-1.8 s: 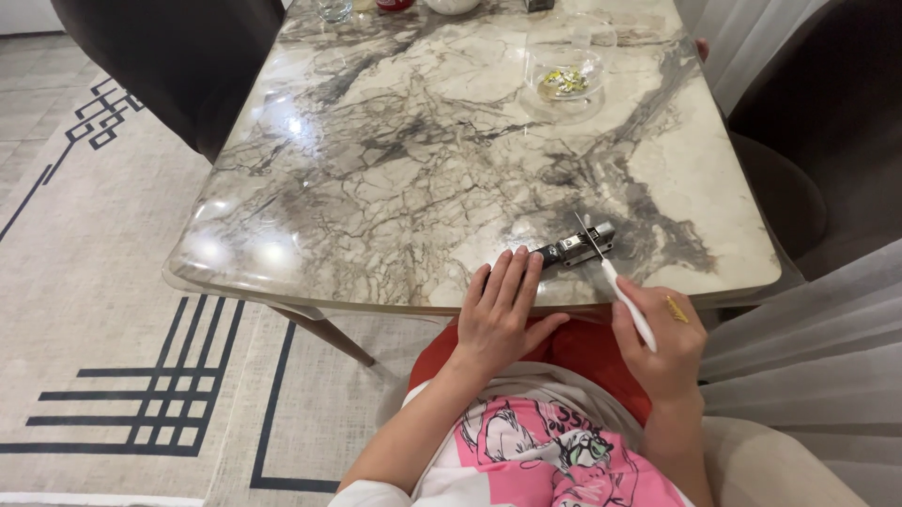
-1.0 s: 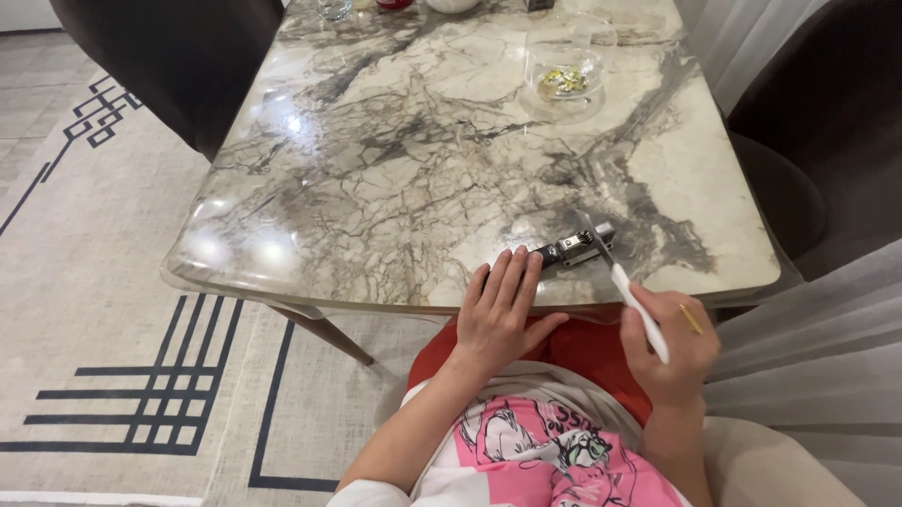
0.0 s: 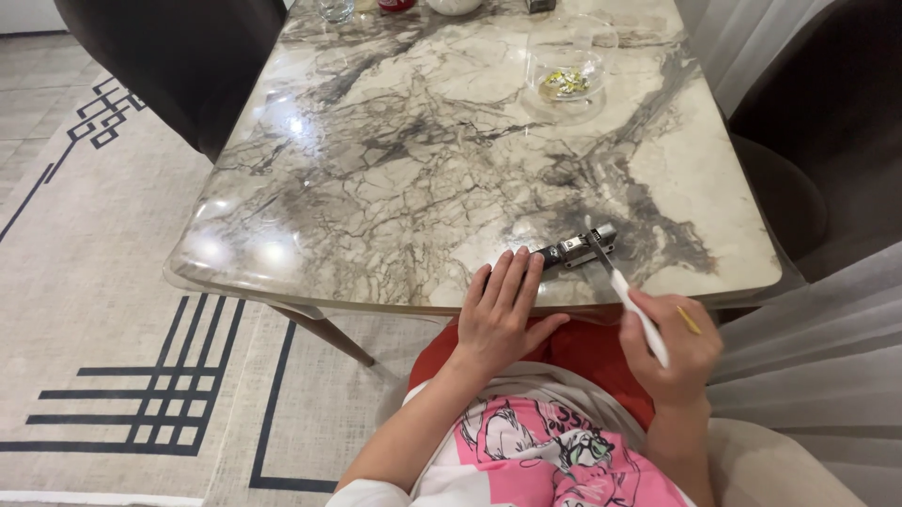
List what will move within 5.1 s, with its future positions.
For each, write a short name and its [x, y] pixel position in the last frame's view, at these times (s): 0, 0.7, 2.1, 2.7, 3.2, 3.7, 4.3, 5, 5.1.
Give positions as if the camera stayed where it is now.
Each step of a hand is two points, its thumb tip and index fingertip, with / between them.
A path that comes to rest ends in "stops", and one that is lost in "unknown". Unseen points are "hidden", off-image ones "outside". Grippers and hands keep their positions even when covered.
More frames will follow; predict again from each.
right hand: [628, 306]/[631, 293] [632, 308]/[635, 292] [623, 298]/[624, 281] [628, 304]/[629, 291] [631, 304]/[634, 291] [646, 321]/[647, 300] [650, 327]/[653, 306] [627, 299]/[627, 284] [636, 308]/[639, 295]

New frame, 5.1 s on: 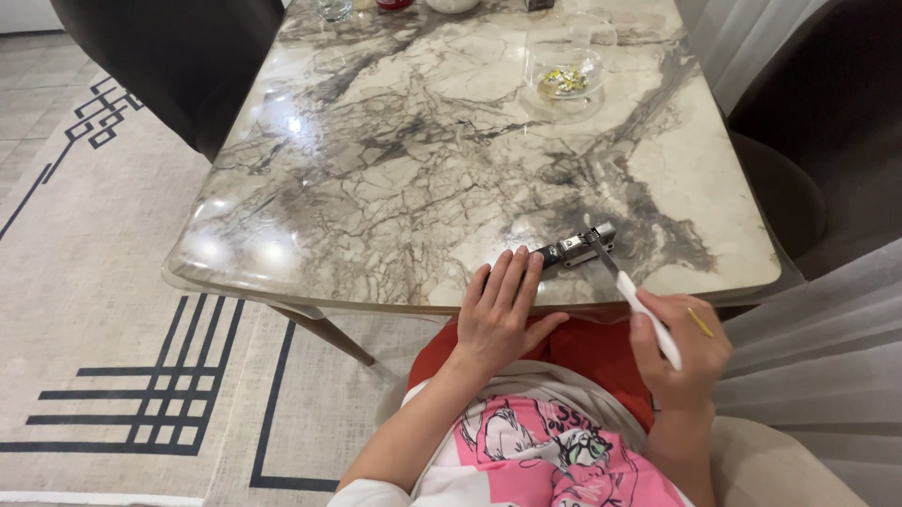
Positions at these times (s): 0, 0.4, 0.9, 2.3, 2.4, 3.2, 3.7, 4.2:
white-handled knife: [630, 292] [619, 283] [617, 275] [618, 278] [614, 275] [638, 296] [622, 281] [621, 275]
right hand: [636, 308]/[639, 295] [626, 302]/[625, 287] [618, 297]/[622, 279] [624, 302]/[625, 282] [620, 302]/[621, 281] [646, 318]/[649, 302] [626, 301]/[629, 282] [625, 295]/[627, 279]

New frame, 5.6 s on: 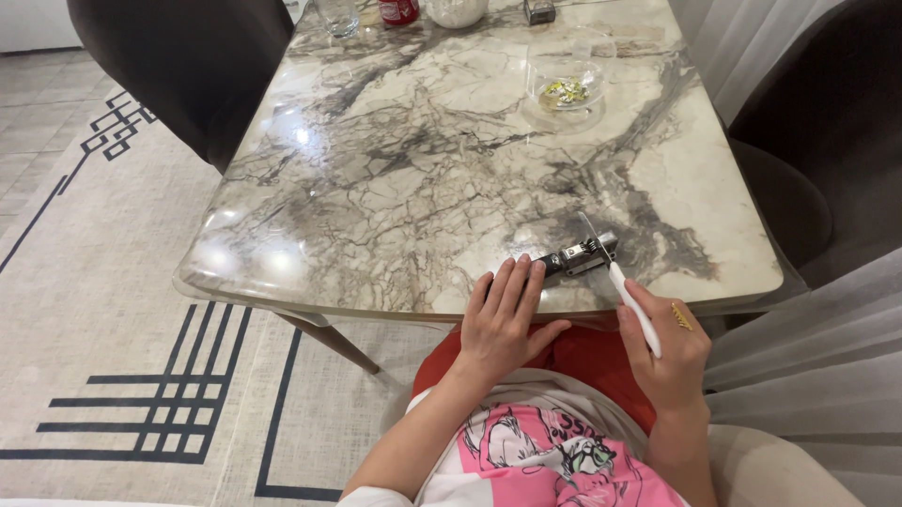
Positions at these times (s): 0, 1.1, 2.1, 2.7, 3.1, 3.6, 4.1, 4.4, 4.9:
white-handled knife: [620, 282] [638, 308] [619, 288] [618, 288] [626, 291] [642, 297] [619, 283] [626, 299] [626, 294]
right hand: [623, 307]/[624, 283] [652, 335]/[651, 313] [628, 315]/[627, 289] [623, 316]/[624, 290] [634, 319]/[635, 295] [652, 327]/[654, 305] [623, 305]/[625, 288] [638, 325]/[636, 306] [636, 320]/[636, 298]

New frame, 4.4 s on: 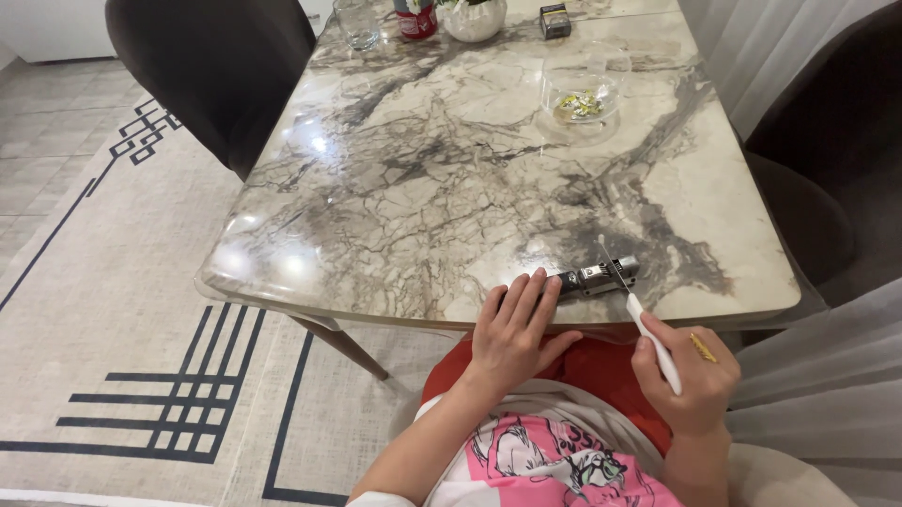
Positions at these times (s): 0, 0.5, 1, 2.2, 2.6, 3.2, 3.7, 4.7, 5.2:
right hand: [650, 338]/[647, 318] [647, 333]/[647, 311] [639, 329]/[638, 303] [666, 348]/[665, 325] [649, 338]/[648, 314] [656, 341]/[656, 318] [648, 335]/[649, 310] [641, 334]/[640, 308] [634, 323]/[635, 312]

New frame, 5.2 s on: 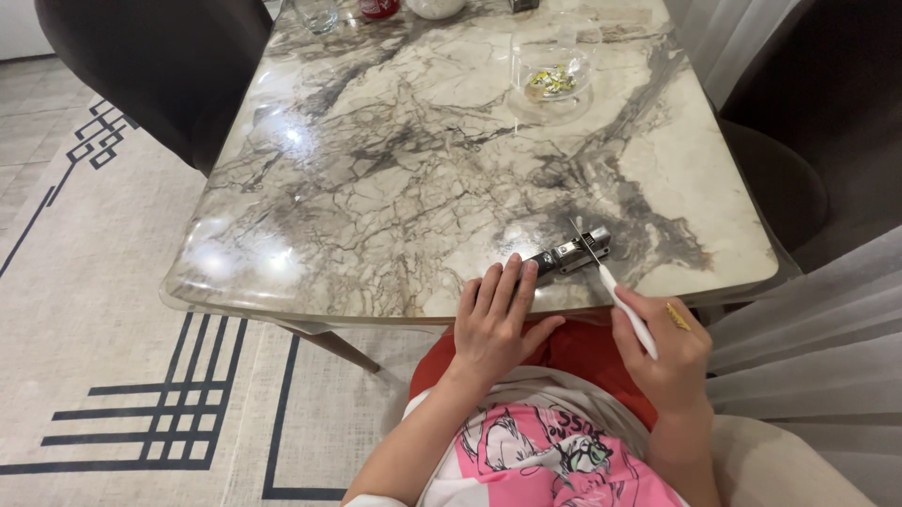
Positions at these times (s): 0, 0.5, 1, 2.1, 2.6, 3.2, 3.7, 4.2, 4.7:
white-handled knife: [612, 284] [609, 278] [614, 273] [612, 279] [614, 281] [627, 293] [627, 294] [630, 298] [645, 312]
right hand: [616, 304]/[617, 293] [615, 298]/[613, 286] [620, 294]/[621, 278] [620, 303]/[624, 285] [624, 306]/[627, 287] [641, 318]/[643, 302] [642, 318]/[642, 301] [644, 326]/[644, 307] [663, 341]/[665, 322]

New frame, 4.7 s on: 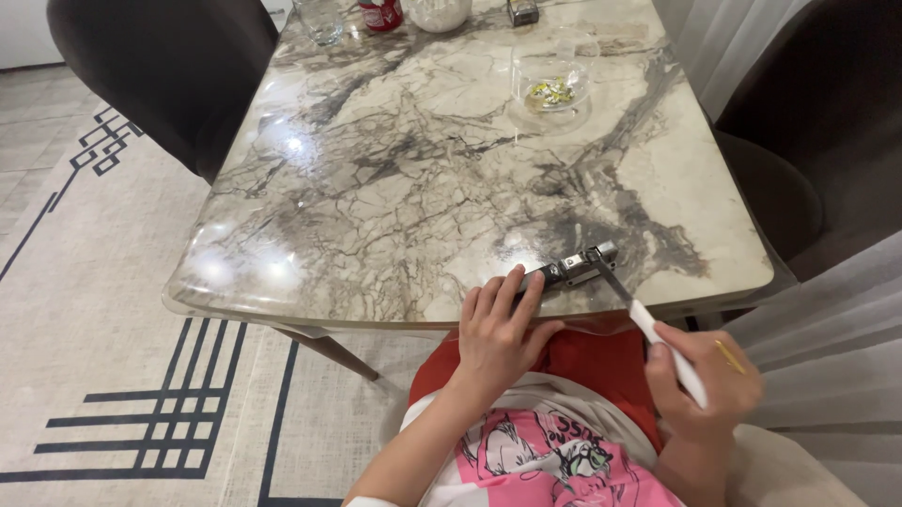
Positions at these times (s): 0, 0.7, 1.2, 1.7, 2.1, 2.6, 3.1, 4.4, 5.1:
white-handled knife: [644, 318] [617, 285] [643, 301] [650, 307] [624, 294] [620, 289] [619, 288] [620, 288] [632, 306]
left hand: [559, 319]/[539, 275] [541, 283]/[549, 256] [551, 294]/[545, 255] [567, 305]/[545, 253] stops
right hand: [662, 348]/[664, 329] [615, 309]/[623, 280] [646, 329]/[658, 303] [660, 337]/[668, 311] [628, 314]/[625, 296] [621, 309]/[619, 291] [622, 308]/[620, 288] [624, 318]/[630, 290] [643, 334]/[647, 311]

